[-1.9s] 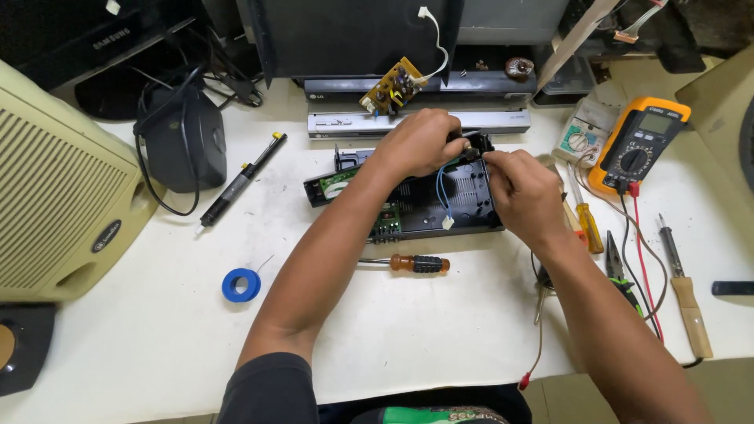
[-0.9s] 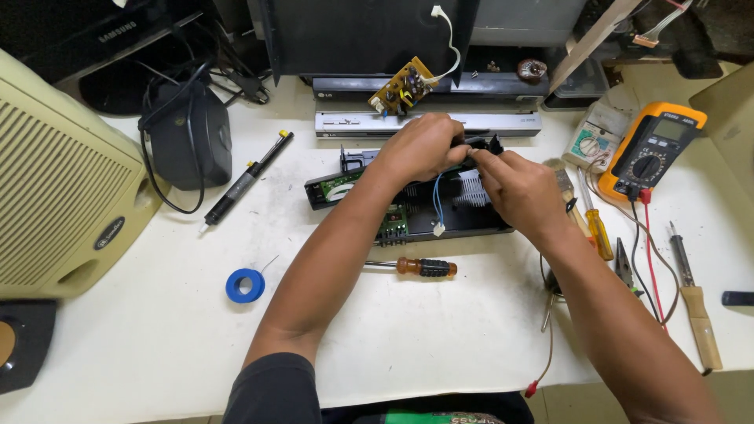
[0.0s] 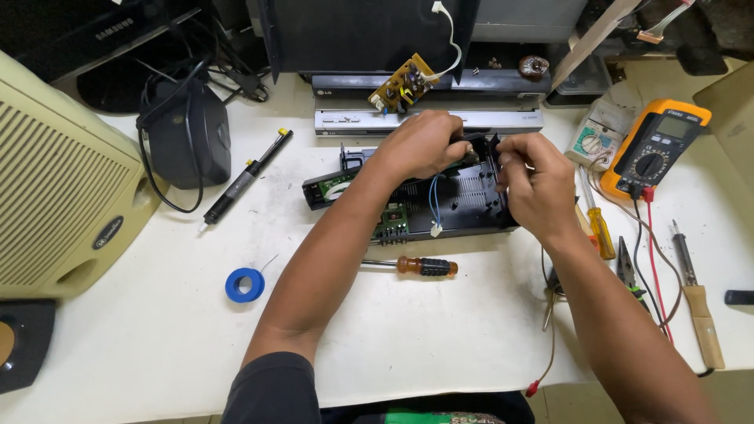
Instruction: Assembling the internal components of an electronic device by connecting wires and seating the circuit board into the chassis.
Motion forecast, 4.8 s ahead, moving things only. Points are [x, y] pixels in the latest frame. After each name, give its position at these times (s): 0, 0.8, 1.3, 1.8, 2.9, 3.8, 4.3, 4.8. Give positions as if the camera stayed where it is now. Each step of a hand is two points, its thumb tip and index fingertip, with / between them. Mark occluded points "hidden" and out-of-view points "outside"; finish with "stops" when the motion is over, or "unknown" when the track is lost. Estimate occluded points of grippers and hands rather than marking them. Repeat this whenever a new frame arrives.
right hand: [509, 152]/[499, 150] [471, 162]/[482, 154] [475, 160]/[478, 152] [473, 155]/[487, 143] [471, 163]/[472, 147] [505, 162]/[495, 152] [497, 161]/[493, 151] [480, 160]/[484, 153]

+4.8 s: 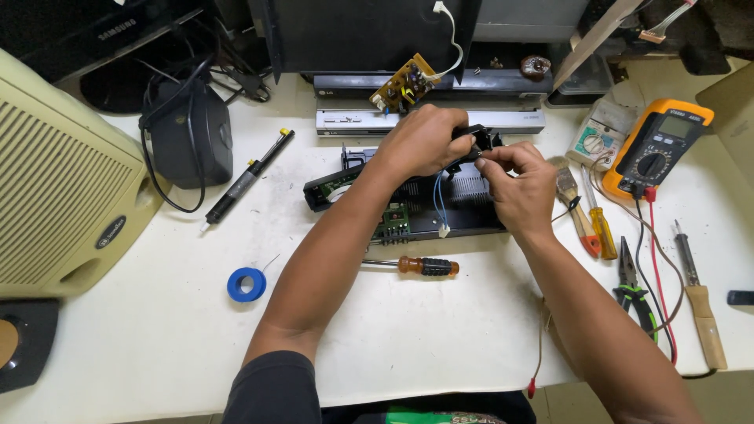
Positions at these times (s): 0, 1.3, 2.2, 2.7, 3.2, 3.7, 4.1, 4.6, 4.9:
stubby black-handled screwdriver: hidden hidden [557, 283] [568, 271] [649, 213] [507, 174] [507, 175] [496, 176] [502, 176]
brown wire with red clip: [541, 339] [541, 339] [541, 339] [563, 331] [565, 283] stops
left hand: [472, 143]/[467, 135] [472, 143]/[468, 136] [461, 144]/[449, 148] [462, 144]/[447, 148] [463, 142]/[449, 146] [464, 144]/[458, 143] stops
right hand: [482, 159]/[486, 152] [479, 158]/[492, 147] [580, 277]/[584, 268] [561, 259]/[567, 254] [646, 221]/[678, 219] [511, 183]/[516, 166] [510, 183]/[516, 166] [506, 189]/[496, 175] [494, 188]/[511, 168]

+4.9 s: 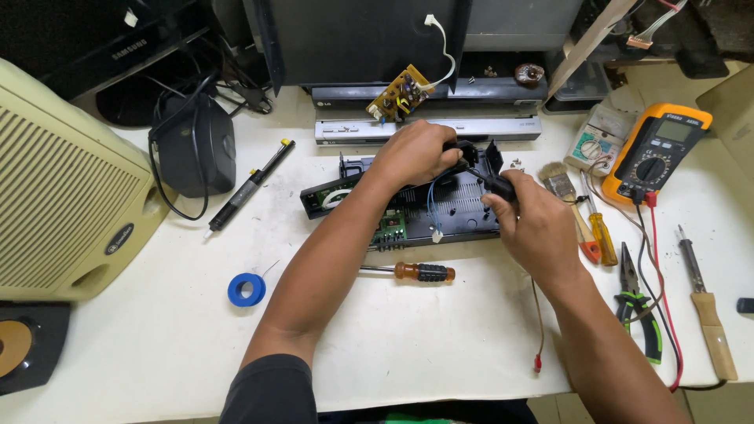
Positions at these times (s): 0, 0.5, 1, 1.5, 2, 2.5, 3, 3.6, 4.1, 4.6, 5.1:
stubby black-handled screwdriver: [495, 184] [489, 182] [484, 184] [470, 179] [493, 176] [480, 180] [485, 180] [479, 173] [474, 177] [469, 173] [466, 172]
left hand: [456, 154]/[455, 148] [456, 154]/[454, 148] [456, 155]/[453, 150] [455, 154]/[453, 151] [454, 156]/[455, 153] [451, 159]/[447, 156] stops
right hand: [487, 195]/[504, 176] [483, 188]/[493, 169] [479, 192]/[484, 168] [483, 201]/[470, 187] [487, 180]/[489, 164] [487, 198]/[488, 186] [479, 185]/[482, 183] [472, 188]/[480, 187] [474, 195]/[477, 178] [487, 189]/[482, 184] [481, 189]/[478, 183]

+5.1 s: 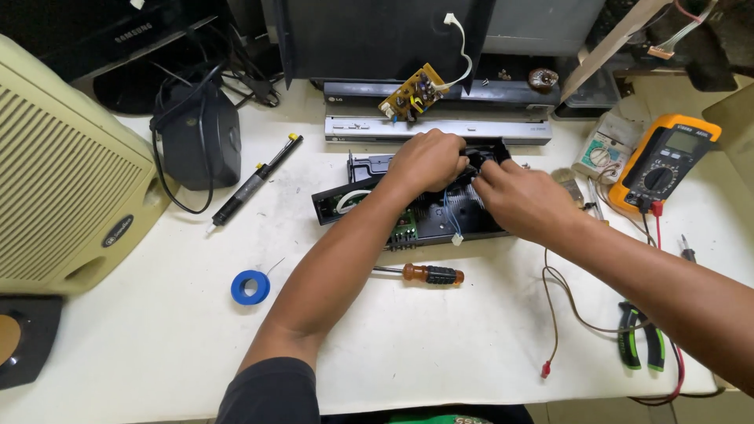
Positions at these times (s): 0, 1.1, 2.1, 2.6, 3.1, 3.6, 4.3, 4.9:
stubby black-handled screwdriver: [477, 174] [478, 169] [498, 180] [492, 182] [486, 182] [503, 180] [483, 176] [492, 181]
right hand: [492, 193]/[489, 187] [500, 192]/[487, 177] [484, 187]/[503, 180] [512, 194]/[508, 187] [501, 199]/[501, 191] [492, 188]/[509, 168] [497, 202]/[498, 184] [486, 189]/[494, 186]

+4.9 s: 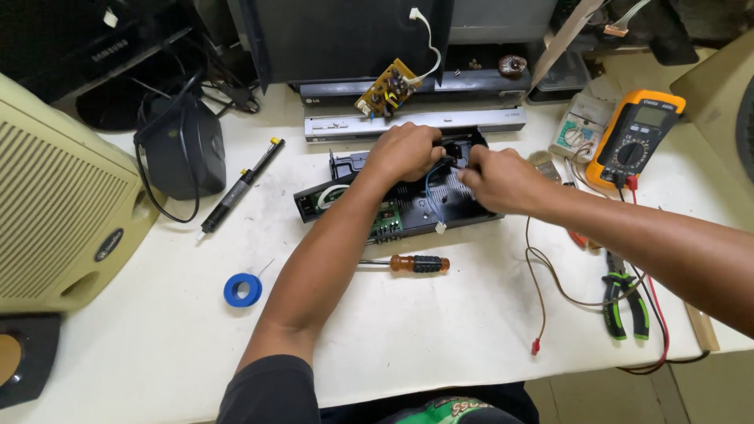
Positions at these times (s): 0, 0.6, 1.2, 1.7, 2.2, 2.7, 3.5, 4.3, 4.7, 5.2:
black plastic device chassis: [431, 198] [431, 198] [431, 198] [431, 198] [431, 198] [431, 198] [431, 198] [424, 220] [421, 220] [424, 212]
black front panel with circuit board and blue wires: [343, 194] [340, 191] [339, 190] [339, 192] [339, 193] [338, 191] [336, 190] [332, 199] [324, 208] [325, 203]
stubby black-handled screwdriver: [468, 168] [464, 163] [466, 168] [462, 167] [464, 170] [466, 169] [697, 80] [531, 144] [502, 180] [492, 187]
orange and black screwdriver: [404, 263] [404, 263] [404, 263] [404, 263] [404, 263] [404, 263] [404, 263] [399, 265] [392, 321] [399, 410]
left hand: [440, 149]/[440, 145] [437, 148]/[438, 146] [435, 150]/[435, 149] [435, 154]/[437, 147] [434, 154]/[437, 146] [434, 153]/[435, 149] [439, 149]/[428, 149] [440, 179]/[445, 172] [430, 181]/[435, 173] [429, 169]/[434, 162]
right hand: [462, 176]/[471, 173] [460, 155]/[468, 178] [463, 176]/[466, 176] [469, 184]/[468, 169] [469, 179]/[469, 173] [465, 177]/[466, 170] [724, 53]/[712, 36] [529, 156]/[529, 145] [502, 190]/[503, 189] [500, 196]/[494, 193]

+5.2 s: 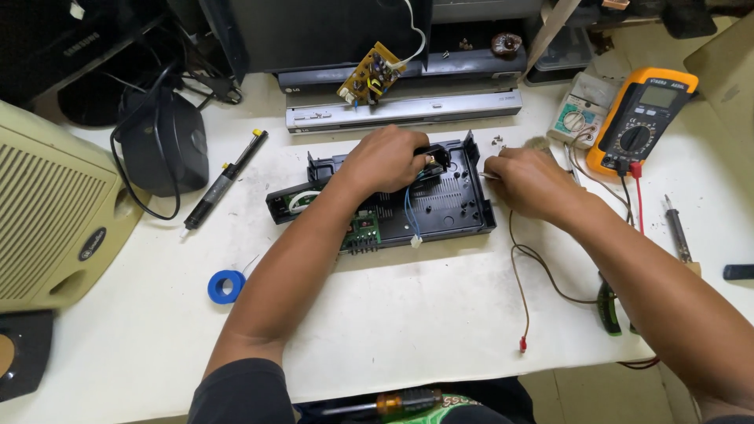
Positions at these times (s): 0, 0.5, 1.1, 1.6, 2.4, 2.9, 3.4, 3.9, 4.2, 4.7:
stubby black-handled screwdriver: [490, 175] [496, 168] [463, 153] [446, 151] [433, 154] [425, 162] [429, 147] [439, 132] [441, 132] [445, 129]
left hand: [421, 159]/[428, 151] [421, 159]/[428, 153] [424, 160]/[427, 154] [422, 161]/[424, 155] [424, 159]/[419, 159] [418, 162]/[411, 164] [420, 164]/[416, 161] [423, 158]/[420, 158] stops
right hand: [498, 185]/[492, 182] [512, 171]/[501, 166] [454, 156]/[448, 154] [446, 155]/[447, 158] [442, 155]/[445, 159] [436, 148]/[434, 159] [438, 154]/[433, 153] [444, 153]/[442, 148] stops

